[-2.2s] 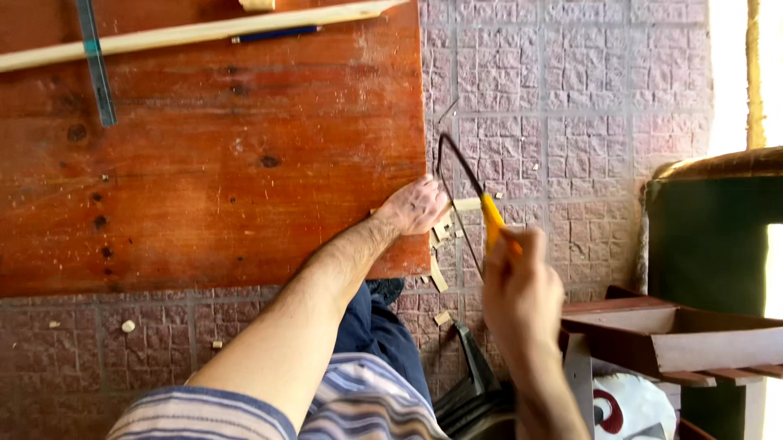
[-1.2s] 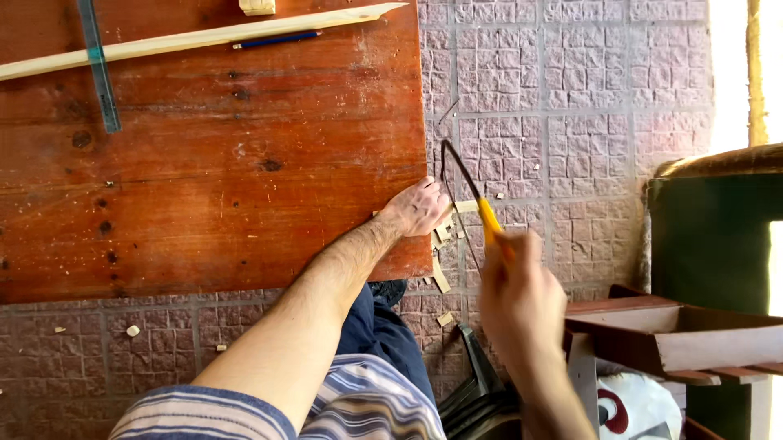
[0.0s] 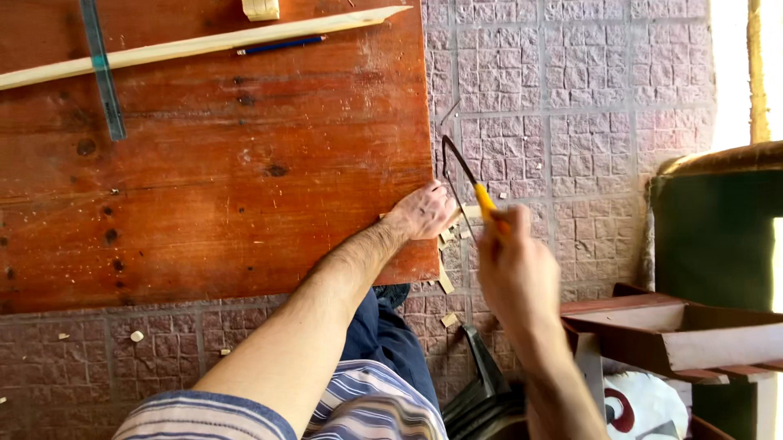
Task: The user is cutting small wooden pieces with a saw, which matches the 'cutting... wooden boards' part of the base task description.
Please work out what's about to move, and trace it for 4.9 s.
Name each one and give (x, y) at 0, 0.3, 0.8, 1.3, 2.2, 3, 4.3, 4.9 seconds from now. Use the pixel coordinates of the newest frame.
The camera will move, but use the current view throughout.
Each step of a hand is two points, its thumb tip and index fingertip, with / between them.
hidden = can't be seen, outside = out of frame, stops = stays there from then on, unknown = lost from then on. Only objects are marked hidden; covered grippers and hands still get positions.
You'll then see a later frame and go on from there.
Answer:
hacksaw with yellow handle: (480, 189) (480, 173) (480, 190) (489, 183) (474, 178) (498, 200) (483, 182) (480, 175)
right hand: (479, 227)/(491, 222) (481, 204)/(491, 199) (476, 232)/(488, 229) (488, 216)/(498, 213) (469, 218)/(475, 214) (509, 244)/(520, 237) (486, 212)/(495, 205) (482, 203)/(492, 201)

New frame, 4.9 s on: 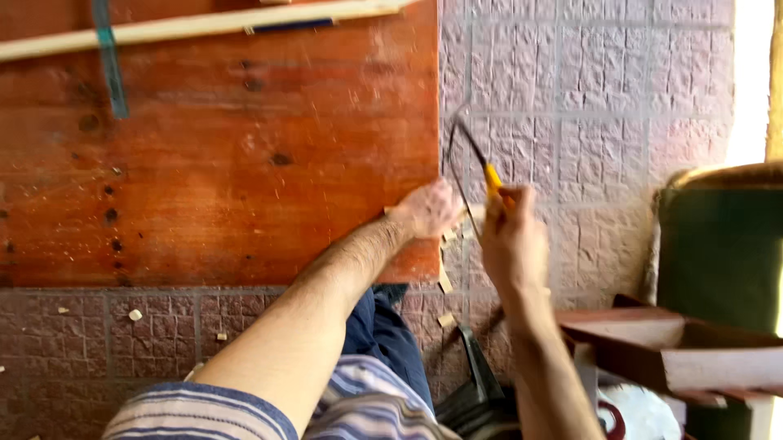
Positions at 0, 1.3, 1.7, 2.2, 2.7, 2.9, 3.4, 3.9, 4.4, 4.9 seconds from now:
hacksaw with yellow handle: (488, 170) (622, 238) (585, 258) (538, 249) (468, 215) (475, 213) (468, 215) (468, 218) (472, 202) (468, 197)
short thin wooden strip: (462, 213) (458, 191) (427, 188) (433, 191) (436, 192) stops
left hand: (459, 214)/(445, 203) (456, 198)/(451, 190) (442, 188)/(435, 185) (438, 194)/(437, 188) (436, 199)/(432, 189) (438, 199)/(432, 191) stops
right hand: (488, 199)/(498, 198) (602, 303)/(569, 328) (579, 317)/(552, 355) (523, 306)/(502, 326) (461, 266)/(453, 283) (465, 261)/(454, 276) (458, 261)/(449, 273) (459, 264)/(450, 276) (461, 247)/(451, 264) (454, 243)/(446, 255)

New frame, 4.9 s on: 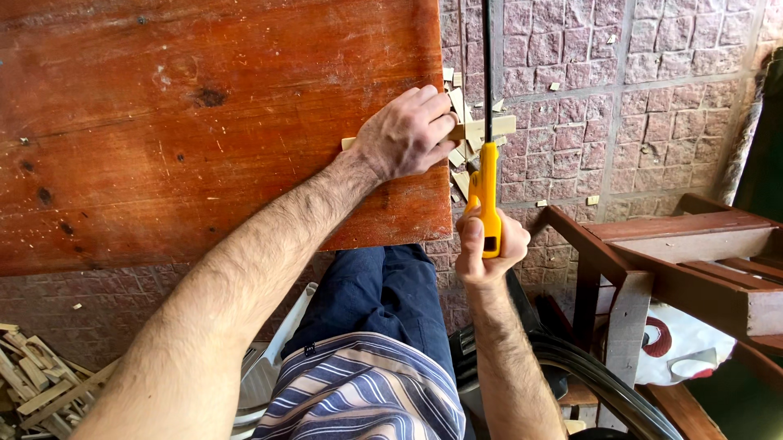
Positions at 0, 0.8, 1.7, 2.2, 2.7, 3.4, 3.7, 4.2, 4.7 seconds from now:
hacksaw with yellow handle: (489, 145) (494, 199) (485, 233) (491, 159) (475, 251) (484, 205) (480, 228) (491, 185) (482, 205)
right hand: (469, 220)/(460, 231) (470, 262)/(463, 265) (466, 290)/(458, 304) (476, 230)/(462, 250) (462, 302)/(455, 316) (461, 262)/(460, 280) (462, 282)/(458, 305) (473, 250)/(461, 271) (469, 261)/(468, 294)

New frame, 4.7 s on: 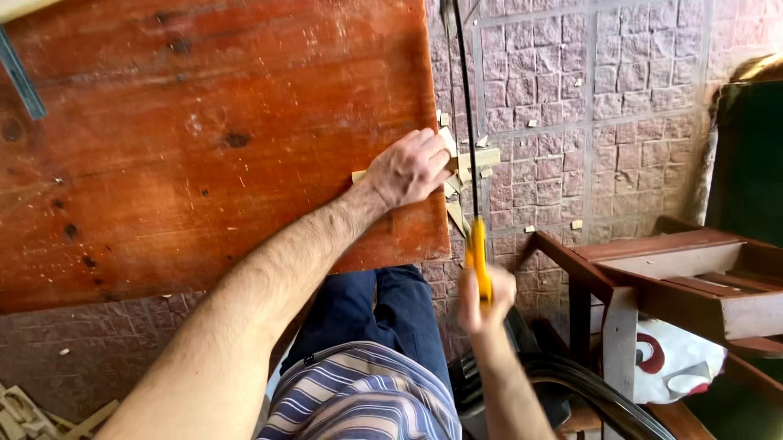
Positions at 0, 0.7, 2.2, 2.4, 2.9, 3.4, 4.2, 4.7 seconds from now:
hacksaw with yellow handle: (477, 221) (475, 220) (525, 249) (522, 248) (499, 225) (492, 214) (487, 207) (484, 176)
short thin wooden strip: (450, 164) (447, 177) (445, 147) (446, 148) (449, 151) (448, 154) stops
left hand: (447, 173)/(437, 164) (448, 186)/(435, 180) (451, 156)/(443, 145) (452, 157)/(444, 143) (449, 167)/(445, 142) (450, 168)/(436, 150) (451, 169)/(438, 152) (455, 169)/(442, 147)
right hand: (468, 271)/(469, 303) (464, 271)/(452, 299) (515, 318)/(499, 321) (511, 319)/(495, 322) (504, 299)/(485, 306) (494, 281)/(483, 297) (485, 264)/(473, 281) (485, 240)/(467, 255)

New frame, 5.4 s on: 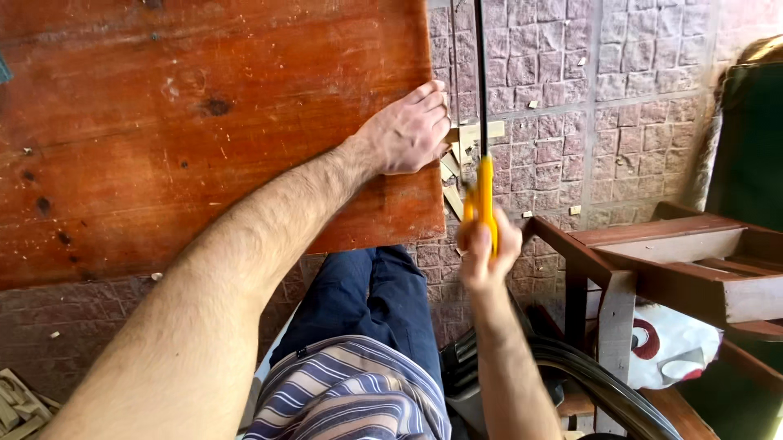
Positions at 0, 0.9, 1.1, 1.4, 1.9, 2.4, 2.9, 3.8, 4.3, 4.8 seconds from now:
hacksaw with yellow handle: (486, 159) (481, 234) (487, 143) (488, 131) (487, 201) (493, 148) (482, 163) (506, 128) (486, 87) (517, 187)
left hand: (448, 149)/(439, 126) (448, 149)/(441, 129) (449, 149)/(444, 125) (451, 146)/(443, 127) (451, 149)/(441, 132) (455, 158)/(445, 141) (453, 147)/(444, 128) (460, 144)/(449, 132) (464, 143)/(448, 132) (454, 160)/(444, 148)
right hand: (483, 225)/(462, 242) (474, 294)/(459, 307) (484, 211)/(463, 237) (481, 198)/(459, 229) (487, 268)/(467, 297) (483, 212)/(461, 244) (480, 268)/(529, 231) (525, 225)/(535, 201) (489, 167)/(495, 154) (533, 289)/(541, 262)

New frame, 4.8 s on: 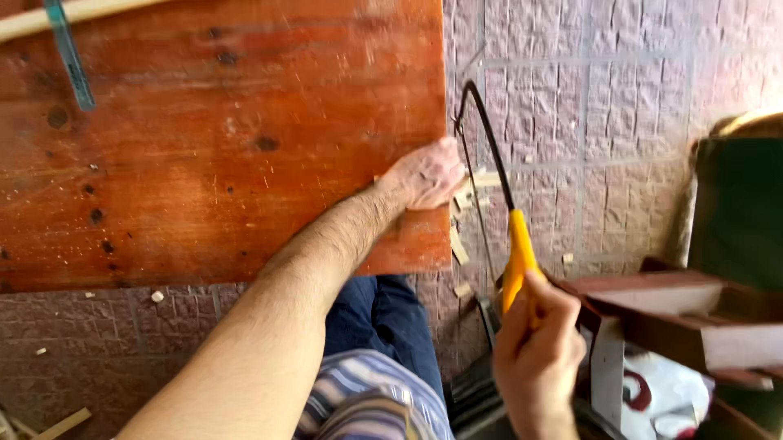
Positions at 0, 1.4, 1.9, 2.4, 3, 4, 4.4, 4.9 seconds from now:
hacksaw with yellow handle: (515, 213) (487, 239) (486, 189) (491, 234) (491, 179) (500, 182) (500, 217) (503, 170)
left hand: (459, 193)/(450, 182) (461, 184)/(454, 166) (458, 181)/(450, 163) (461, 178)/(451, 163) (461, 182)/(454, 163) (466, 187)/(454, 177) (468, 181)/(454, 169) (468, 179)/(452, 170)
right hand: (527, 300)/(534, 276) (492, 295)/(468, 309) (492, 244)/(464, 264) (499, 286)/(471, 305) (496, 230)/(470, 256) (497, 232)/(472, 256) (513, 269)/(485, 294) (509, 223)/(481, 249)

